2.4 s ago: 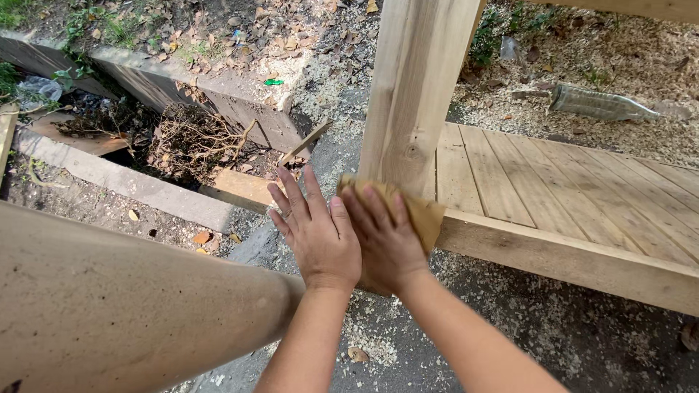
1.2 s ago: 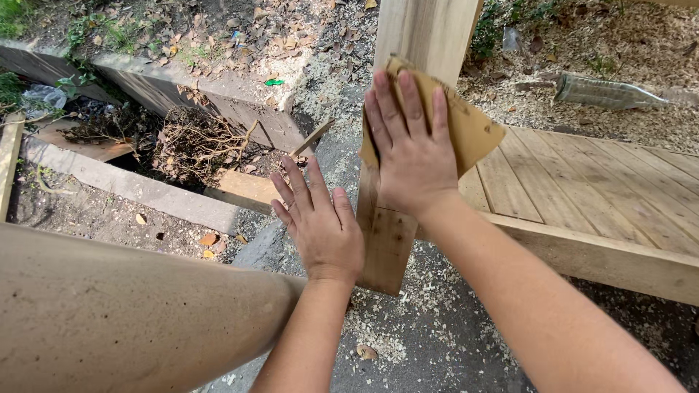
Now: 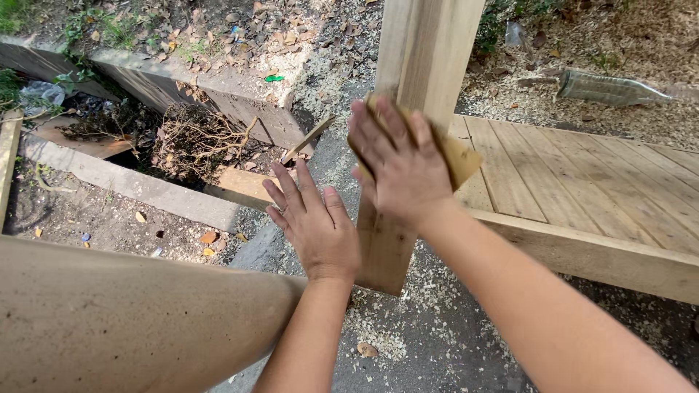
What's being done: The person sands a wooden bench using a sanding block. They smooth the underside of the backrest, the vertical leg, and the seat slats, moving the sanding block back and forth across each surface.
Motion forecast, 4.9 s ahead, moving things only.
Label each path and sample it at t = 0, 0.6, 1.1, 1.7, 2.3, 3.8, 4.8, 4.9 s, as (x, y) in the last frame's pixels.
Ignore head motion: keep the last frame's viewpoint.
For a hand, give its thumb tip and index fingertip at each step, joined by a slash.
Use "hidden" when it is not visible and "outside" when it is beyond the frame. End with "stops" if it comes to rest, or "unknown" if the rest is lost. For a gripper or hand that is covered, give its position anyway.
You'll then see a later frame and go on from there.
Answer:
folded tan sandpaper sheet: (413, 148) (401, 233) (402, 239) (401, 190) (435, 79) (426, 119) (402, 247) (399, 259)
left hand: (328, 188)/(296, 159) (336, 191)/(304, 161) (335, 182)/(302, 153) (329, 180)/(296, 152) (326, 170)/(290, 139) (334, 168)/(298, 137) (334, 169)/(302, 141) (335, 175)/(302, 147)
right hand: (354, 173)/(353, 119) (347, 268)/(343, 216) (351, 270)/(343, 228) (358, 205)/(351, 161) (370, 102)/(385, 44) (365, 143)/(377, 88) (344, 269)/(337, 231) (348, 285)/(334, 256)

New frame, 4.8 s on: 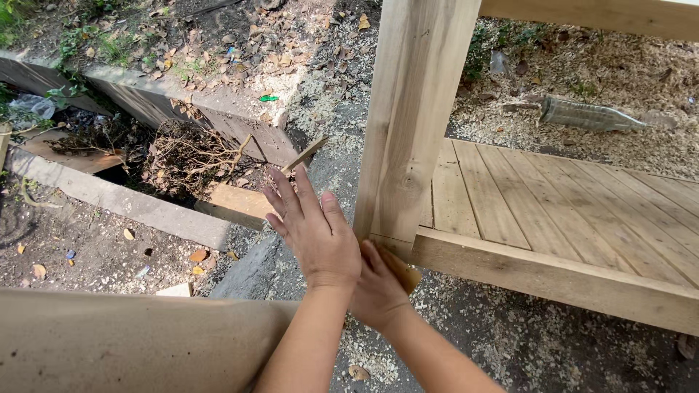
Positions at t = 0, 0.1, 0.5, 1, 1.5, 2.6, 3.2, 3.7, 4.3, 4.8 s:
folded tan sandpaper sheet: (393, 269) (390, 279) (416, 114) (394, 220) (393, 257) (412, 162) (393, 234) (394, 109) outside (404, 83)
left hand: (327, 194)/(297, 167) (328, 200)/(297, 172) (326, 188)/(294, 159) (325, 201)/(291, 173) (326, 198)/(296, 174) (338, 174)/(303, 148) (321, 159)/(283, 134) (318, 109)/(274, 86) (312, 70)/(267, 46) (305, 71)/(260, 43)
right hand: (336, 290)/(330, 252) (340, 306)/(326, 277) (353, 143)/(356, 90) (353, 243)/(339, 205) (348, 283)/(338, 245) (364, 188)/(354, 145) (354, 263)/(337, 226) (345, 141)/(336, 84) outside (357, 125)/(337, 69)

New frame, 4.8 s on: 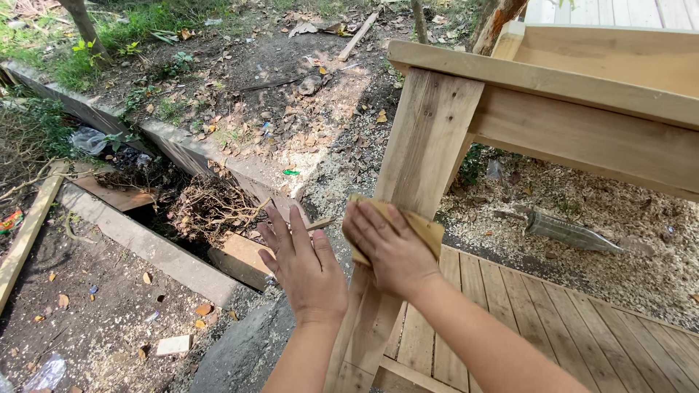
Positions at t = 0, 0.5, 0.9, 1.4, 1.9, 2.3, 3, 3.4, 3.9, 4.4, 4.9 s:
folded tan sandpaper sheet: (395, 231) (391, 235) (447, 123) (412, 216) (399, 305) (445, 258) outside outside outside outside outside
left hand: (320, 232)/(291, 205) (319, 227)/(291, 201) (330, 229)/(303, 202) (326, 235)/(297, 209) (348, 253)/(323, 226) (380, 296)/(359, 259) outside/(422, 360) outside/(442, 373) outside/(474, 387) outside/(490, 390) outside
right hand: (355, 257)/(345, 215) (365, 260)/(341, 223) (385, 161)/(392, 110) (373, 245)/(365, 200) (363, 322)/(354, 284) (406, 283)/(422, 246) outside/(540, 390) outside outside outside outside

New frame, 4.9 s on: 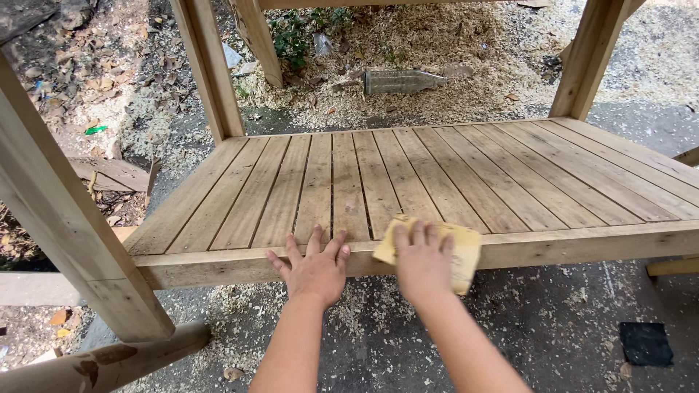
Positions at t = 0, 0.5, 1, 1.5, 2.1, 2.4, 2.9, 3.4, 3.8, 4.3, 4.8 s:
folded tan sandpaper sheet: (430, 251) (530, 244) (513, 245) (482, 252) (501, 248) (531, 246) (672, 240) (677, 238) (551, 240) (536, 239) (577, 234)
left hand: (344, 247)/(342, 232) (343, 247)/(341, 233) (347, 250)/(345, 234) (348, 252)/(347, 236) (329, 251)/(319, 232) (421, 247)/(405, 231) (501, 236)/(472, 222) (497, 245)/(459, 222) stops
right hand: (419, 261)/(406, 221) (502, 243)/(490, 210) (495, 248)/(475, 213) (468, 261)/(447, 221) (492, 258)/(467, 223) (513, 256)/(501, 217) (633, 245)/(622, 208) (642, 238)/(633, 206) (537, 259)/(512, 229) (540, 257)/(519, 221) (568, 246)/(562, 218)

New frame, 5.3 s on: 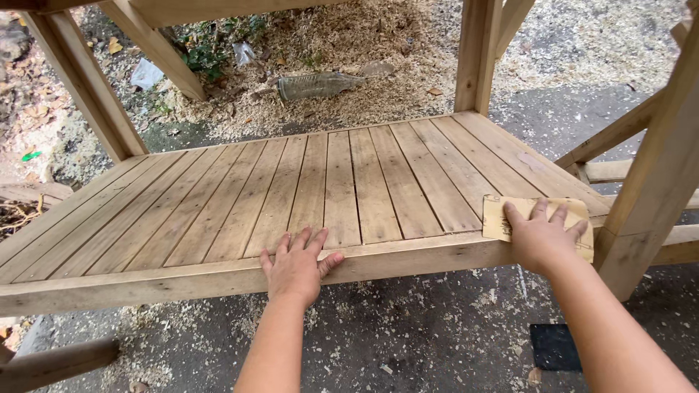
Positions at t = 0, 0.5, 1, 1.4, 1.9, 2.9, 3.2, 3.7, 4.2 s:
folded tan sandpaper sheet: (538, 225) (514, 225) (423, 238) (419, 236) (510, 225) (473, 231) (484, 230) (551, 223) (482, 233)
right hand: (517, 242)/(505, 201) (515, 243)/(477, 202) (426, 257)/(386, 227) (416, 252)/(385, 218) (478, 246)/(468, 203) (476, 249)/(437, 214) (474, 246)/(452, 207) (541, 234)/(518, 196) (490, 257)/(459, 204)

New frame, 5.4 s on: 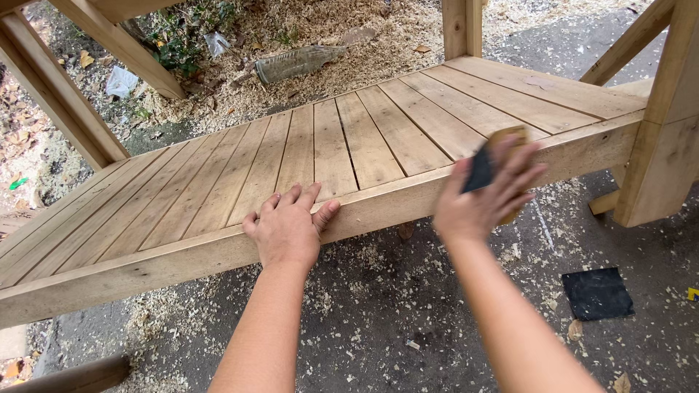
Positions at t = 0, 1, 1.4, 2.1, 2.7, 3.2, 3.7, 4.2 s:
folded tan sandpaper sheet: (498, 171) (418, 189) (563, 173) (551, 179) (534, 192) (549, 176) (567, 144) (507, 147)
left hand: (340, 205)/(317, 188) (329, 208)/(309, 189) (327, 206)/(307, 189) (322, 208)/(303, 190) (322, 208)/(303, 189) (330, 205)/(309, 188) (333, 207)/(311, 190) (342, 201)/(318, 187)
right hand: (459, 155)/(528, 144) (367, 199)/(401, 157) (525, 149)/(580, 152) (536, 151)/(586, 157) (518, 134)/(582, 135) (470, 132)/(496, 120) (479, 142)/(486, 129) (445, 153)/(451, 144)

